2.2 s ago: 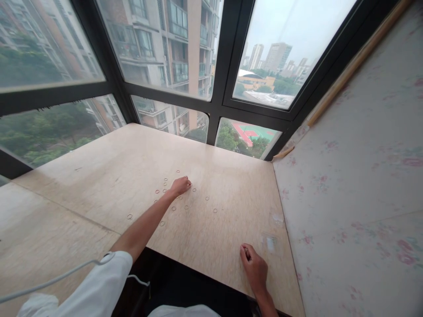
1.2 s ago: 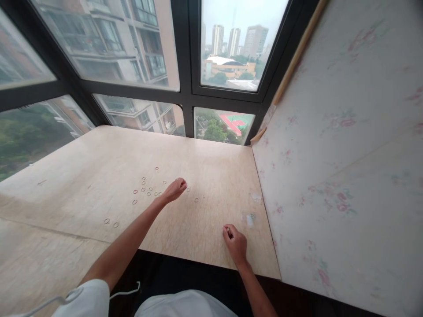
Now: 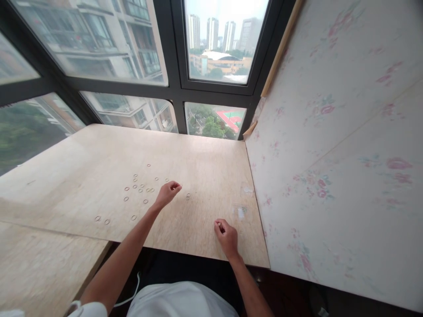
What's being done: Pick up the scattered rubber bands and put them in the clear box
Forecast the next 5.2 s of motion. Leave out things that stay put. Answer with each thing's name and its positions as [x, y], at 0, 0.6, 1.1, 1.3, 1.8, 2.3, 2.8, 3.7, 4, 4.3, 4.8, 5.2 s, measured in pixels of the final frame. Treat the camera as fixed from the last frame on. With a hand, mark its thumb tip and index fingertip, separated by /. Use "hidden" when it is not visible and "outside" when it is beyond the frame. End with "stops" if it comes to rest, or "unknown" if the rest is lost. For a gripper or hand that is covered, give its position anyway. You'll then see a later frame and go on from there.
thin rubber band: [188, 195] [188, 196] [203, 199] [226, 201] [246, 206] hidden hidden hidden hidden hidden hidden hidden
green rubber band: [141, 190] [141, 190] [141, 190] [141, 190] [141, 190] [141, 190] [141, 190] [141, 190] [139, 196] [163, 187] [238, 209] [245, 211]
left hand: [182, 187]/[181, 189] [186, 200]/[186, 204] [202, 199]/[202, 202] [225, 201]/[225, 203] [244, 205]/[245, 206] [207, 205]/[209, 204] [181, 220]/[185, 219] [175, 223]/[176, 226] [174, 222]/[178, 223] [175, 221]/[178, 221] stops
right hand: [217, 223]/[215, 224] [216, 224]/[215, 225] [216, 224]/[214, 224] [216, 224]/[215, 224] [218, 223]/[215, 224] [215, 226]/[213, 226] [196, 210]/[197, 212] [139, 202]/[144, 199] [142, 198]/[142, 198] [163, 189]/[163, 191] [238, 205]/[239, 208] [246, 207]/[246, 208]

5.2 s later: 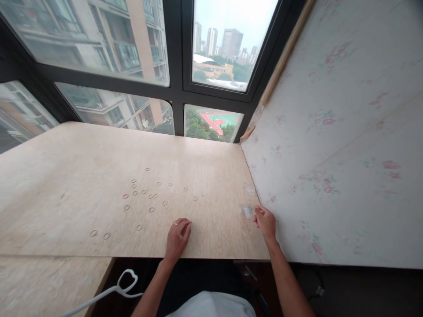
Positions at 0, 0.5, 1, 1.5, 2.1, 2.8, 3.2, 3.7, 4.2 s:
green rubber band: [134, 181] [134, 181] [134, 181] [132, 181] [135, 178] [210, 184] [247, 201] hidden hidden
left hand: [189, 224]/[191, 224] [172, 207]/[173, 206] [126, 185]/[130, 184] [131, 182]/[133, 184] [139, 177]/[136, 180] [211, 182]/[209, 184] [246, 201]/[246, 201] [234, 202]/[235, 202] [200, 222]/[202, 221]
right hand: [255, 206]/[253, 207] [230, 228]/[228, 226] stops

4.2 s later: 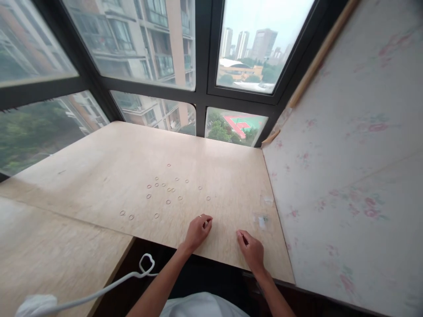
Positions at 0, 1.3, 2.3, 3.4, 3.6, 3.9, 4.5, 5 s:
dark rubber band: [168, 202] [168, 202] [169, 206] [270, 218] [261, 218] hidden hidden hidden
left hand: [210, 222]/[212, 221] [203, 229]/[204, 231] [202, 230]/[199, 235] [205, 227]/[208, 228] [205, 226]/[208, 227] [206, 226]/[208, 226] [207, 199]/[209, 201] [183, 188]/[184, 185]
right hand: [239, 233]/[237, 233] [179, 200]/[179, 196] [171, 207]/[172, 207] [268, 215]/[268, 216] [263, 215]/[265, 218] [272, 220]/[271, 222] [244, 241]/[242, 243] [242, 240]/[240, 242]

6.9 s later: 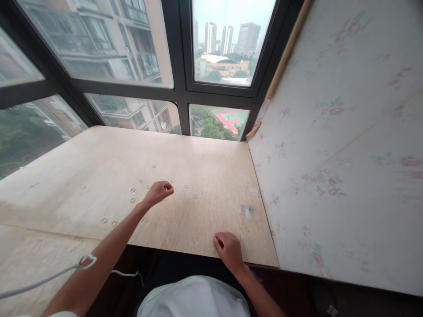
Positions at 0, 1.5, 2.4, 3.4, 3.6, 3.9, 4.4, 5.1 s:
dark rubber band: [132, 200] [132, 200] [134, 205] [212, 205] [230, 211] [248, 210] hidden hidden
left hand: [173, 190]/[171, 193] [181, 222]/[183, 223] [172, 229]/[175, 228] [174, 227]/[178, 226] [176, 226]/[179, 225] [179, 226]/[181, 226] [179, 226]/[180, 226] [131, 191]/[132, 191]
right hand: [217, 237]/[215, 240] [193, 223]/[193, 226] [138, 205]/[141, 209] [210, 205]/[212, 209] [229, 210]/[231, 213] [247, 206]/[248, 208] [238, 219]/[238, 215] [224, 233]/[223, 228]

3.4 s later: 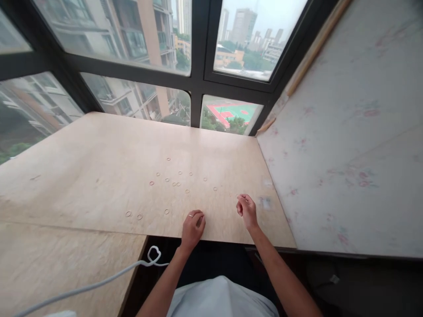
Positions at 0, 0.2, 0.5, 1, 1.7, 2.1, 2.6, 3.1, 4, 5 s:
dark rubber band: [239, 196] [255, 201] [270, 200] hidden hidden hidden hidden hidden hidden hidden
red rubber band: [151, 183] [151, 183] [151, 183] [151, 183] [151, 183] [153, 185] [174, 183] [245, 187] [266, 191] [261, 187]
left hand: [203, 218]/[205, 216] [205, 216]/[206, 216] [208, 216]/[208, 216] [207, 216]/[208, 217] [152, 184]/[150, 184] [154, 184]/[151, 188] [173, 183]/[172, 186] [244, 187]/[242, 189] [253, 190]/[254, 191] [258, 189]/[257, 189]
right hand: [238, 196]/[239, 200] [255, 200]/[255, 203] [270, 196]/[269, 198] [262, 208]/[259, 204] [248, 221]/[244, 217] [247, 223]/[243, 220] [246, 225]/[242, 222] [249, 227]/[243, 227] stops

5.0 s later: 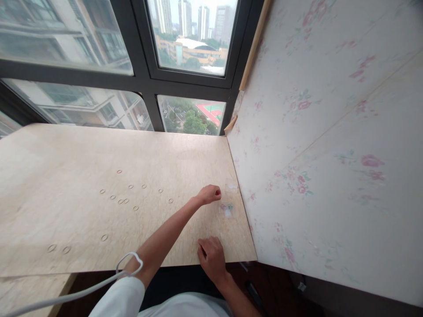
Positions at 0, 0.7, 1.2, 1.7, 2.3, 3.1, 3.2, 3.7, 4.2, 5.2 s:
reddish rubber band: [119, 172] [119, 172] [119, 172] [119, 172] [120, 175] [143, 179] [153, 181] [200, 202] [227, 209] hidden
left hand: [219, 197]/[219, 197] [202, 199]/[204, 200] [161, 222]/[166, 220] [159, 223]/[164, 220] [157, 220]/[161, 217] [155, 219]/[160, 216] [155, 218]/[160, 216] [158, 220]/[162, 218] stops
right hand: [203, 245]/[197, 246] [202, 246]/[197, 248] [190, 224]/[189, 224] [124, 182]/[125, 182] [116, 177]/[122, 174] [139, 180]/[143, 181] [149, 182]/[152, 183] [198, 202]/[201, 205] [225, 211]/[227, 214] [195, 235]/[193, 234]

